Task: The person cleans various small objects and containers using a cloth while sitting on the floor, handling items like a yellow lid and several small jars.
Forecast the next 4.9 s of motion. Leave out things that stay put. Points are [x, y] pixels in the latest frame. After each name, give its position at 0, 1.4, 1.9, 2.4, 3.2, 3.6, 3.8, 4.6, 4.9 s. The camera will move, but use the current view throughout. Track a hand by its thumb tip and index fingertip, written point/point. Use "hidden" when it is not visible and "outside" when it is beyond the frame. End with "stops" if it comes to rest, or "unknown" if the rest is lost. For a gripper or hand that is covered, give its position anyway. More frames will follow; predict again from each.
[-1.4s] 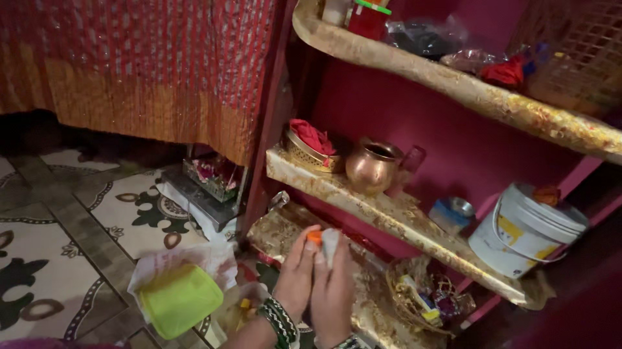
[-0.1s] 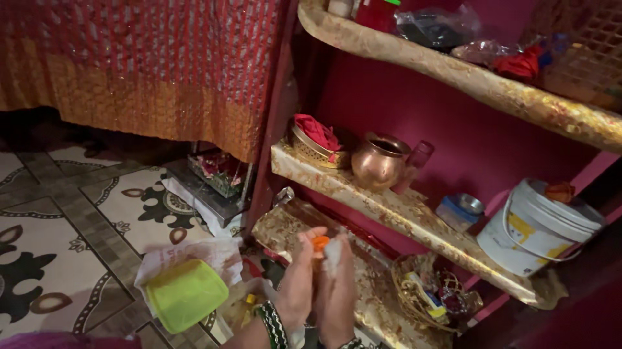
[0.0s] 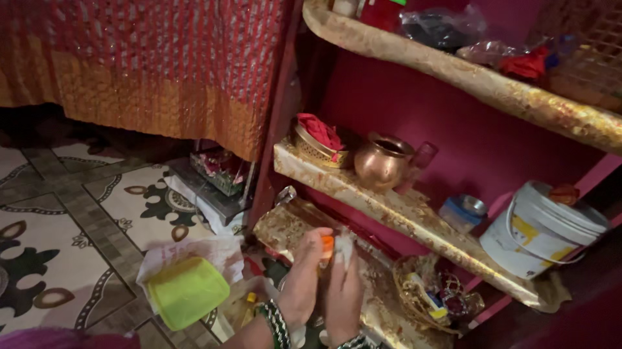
grey-white cleaning cloth: [343, 249] [374, 297] [370, 292] [360, 288] [355, 254] [366, 281] [357, 259] [333, 287] [339, 289]
small jar with orange cap: [327, 246] hidden outside stops
small bottle with yellow cap: [250, 302] [250, 302] [250, 302] [266, 294] [340, 269] [355, 282] [337, 246] [324, 251] [322, 247]
left hand: [308, 238]/[327, 232] outside/[333, 348] [266, 302]/[262, 284] [269, 302]/[262, 291] [331, 260]/[334, 254] [342, 273]/[352, 281] [333, 251]/[333, 245] [339, 238]/[344, 237] [331, 227]/[339, 232]
right hand: [337, 257]/[343, 233] [390, 270]/[369, 270] [383, 266]/[364, 262] [374, 261]/[356, 259] [364, 251]/[352, 240] [384, 248]/[366, 247] [366, 261]/[350, 257] [329, 281]/[343, 251] [338, 284]/[343, 266]

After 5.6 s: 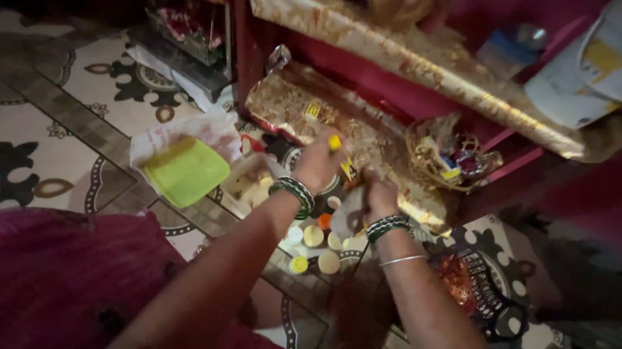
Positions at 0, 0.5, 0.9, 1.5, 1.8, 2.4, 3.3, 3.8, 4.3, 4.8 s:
grey-white cleaning cloth: [350, 211] [380, 201] [355, 199] [354, 185] [349, 166] [398, 168] [399, 121] [396, 123] [370, 168] [370, 177]
small bottle with yellow cap: [340, 155] [321, 215] [308, 255] stops
small jar with cream lid: [265, 182] [265, 182] [268, 185] [272, 189] [320, 165] [380, 137] [382, 135] [382, 137] [375, 136] [340, 127]
left hand: [347, 152]/[338, 143] [327, 258]/[326, 243] [268, 181]/[272, 174] [270, 196]/[268, 182] [320, 180]/[319, 156] [378, 156]/[376, 120] [375, 139]/[377, 128] [372, 142]/[372, 126] [370, 143]/[370, 124] [340, 145]/[330, 97]
right hand: [370, 169]/[361, 177] [392, 168]/[389, 170] [372, 167]/[357, 171] [368, 157]/[355, 160] [361, 146]/[360, 136] [423, 130]/[403, 128] [410, 125]/[399, 117] [404, 128]/[401, 115] [391, 144]/[374, 135] [396, 146]/[375, 142]

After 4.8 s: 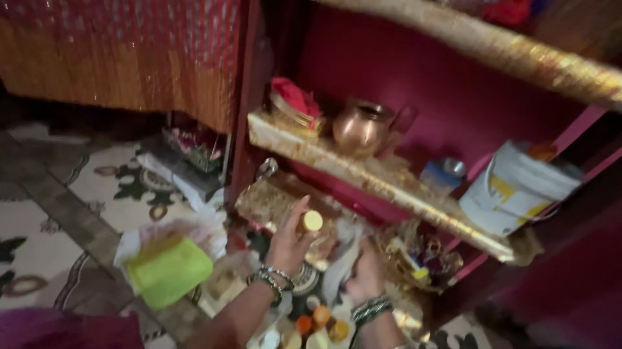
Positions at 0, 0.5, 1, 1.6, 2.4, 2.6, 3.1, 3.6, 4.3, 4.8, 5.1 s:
grey-white cleaning cloth: [342, 260] [337, 280] [381, 295] [349, 274] [328, 258] [329, 261] [344, 226] [343, 230] [317, 282] [304, 298] [346, 258]
small jar with cream lid: [311, 223] [330, 261] [329, 305] outside stops
small clear glass bottle: hidden hidden hidden hidden hidden [323, 249] [333, 215] [329, 225] [315, 223] [306, 221] [305, 260]
left hand: [315, 234]/[306, 196] [324, 270]/[330, 250] outside [242, 266]/[241, 261] [298, 267]/[295, 246] [317, 265]/[322, 243] [317, 220]/[325, 220] [314, 222]/[305, 219] [325, 223]/[330, 222] [312, 227]/[303, 220] [314, 261]/[306, 254]
right hand: [362, 233]/[345, 229] [342, 245]/[337, 253] [387, 272]/[382, 274] [360, 245]/[353, 248] [334, 240]/[330, 238] [337, 233]/[335, 229] [340, 226]/[352, 207] [339, 235]/[338, 227] [338, 238]/[316, 241] [321, 255]/[310, 257] [368, 232]/[350, 234]

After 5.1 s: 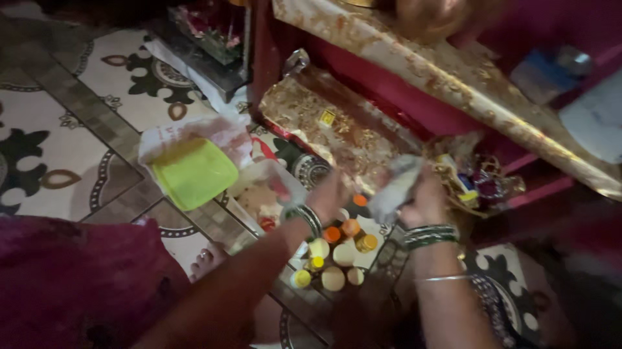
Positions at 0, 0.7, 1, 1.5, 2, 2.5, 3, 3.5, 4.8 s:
grey-white cleaning cloth: [394, 191] [392, 183] [390, 194] [363, 184] [332, 200] [319, 191] [311, 196] [328, 168] [334, 157]
small clear glass bottle: [346, 189] [334, 267] [334, 267] [334, 267] [334, 267] hidden hidden hidden hidden
clear plastic container: [267, 197] [267, 197] [267, 197] [267, 197] [279, 203] [301, 178] [371, 176] [415, 187] [358, 134]
left hand: [353, 191]/[343, 182] [305, 223]/[296, 219] [288, 227]/[281, 222] [237, 236]/[218, 230] [271, 210]/[249, 211] [280, 184]/[265, 162] [312, 160]/[306, 133] [329, 152]/[323, 114] [318, 114]/[316, 56]
right hand: [426, 163]/[402, 163] [425, 155]/[399, 154] [418, 158]/[397, 159] [387, 140]/[370, 145] [344, 166]/[335, 168] [313, 195]/[321, 189] [313, 166]/[313, 154] [338, 144]/[348, 122] [331, 162]/[327, 142]

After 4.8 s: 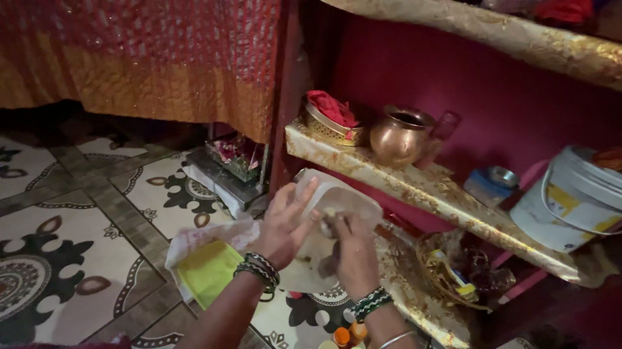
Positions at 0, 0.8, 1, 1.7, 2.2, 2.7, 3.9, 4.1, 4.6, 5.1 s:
grey-white cleaning cloth: [328, 242] [317, 265] [314, 270] [304, 285] [296, 297] [315, 212] [335, 218] [342, 226] [317, 272] [296, 287]
clear plastic container: [328, 231] [332, 220] [332, 226] [348, 225] [288, 174] [309, 219] [348, 236] [343, 229] [346, 227] [343, 224]
left hand: [313, 213]/[309, 178] [335, 229]/[340, 189] [359, 253]/[371, 212] [378, 255]/[395, 216] [296, 181]/[288, 145] [289, 189]/[281, 157] [321, 213]/[319, 184] [326, 219]/[324, 187] [331, 226]/[332, 193] [316, 218]/[312, 185]
right hand: [327, 246]/[322, 231] [317, 252]/[319, 236] [306, 248]/[310, 231] [300, 253]/[300, 239] [295, 278]/[293, 268] [321, 218]/[332, 200] [338, 238]/[333, 206] [335, 246]/[351, 215] [312, 243]/[312, 262] [288, 250]/[277, 264]

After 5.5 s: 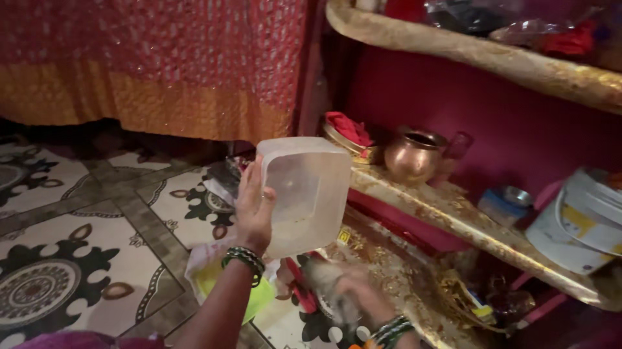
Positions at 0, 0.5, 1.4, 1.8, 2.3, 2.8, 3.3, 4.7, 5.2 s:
grey-white cleaning cloth: [328, 286] [330, 296] [333, 309] [385, 255] [360, 240] [380, 261] [389, 287] [345, 246] [363, 241]
clear plastic container: [302, 197] [359, 238] [323, 196] [334, 246] [305, 227] [340, 220] [337, 256] [338, 268] [359, 260]
left hand: [273, 190]/[260, 162] [347, 239]/[347, 206] [309, 198]/[299, 165] [305, 208]/[310, 202] [262, 195]/[271, 191] [307, 230]/[279, 221] [340, 280]/[334, 280] [329, 222]/[353, 241] [346, 250]/[349, 252]
right hand: [335, 286]/[317, 276] [306, 289]/[311, 289] [337, 299]/[340, 296] [381, 265]/[375, 249] [360, 265]/[349, 258] [366, 258]/[372, 244] [390, 251]/[389, 256] [353, 255]/[358, 239] [370, 242]/[369, 239]

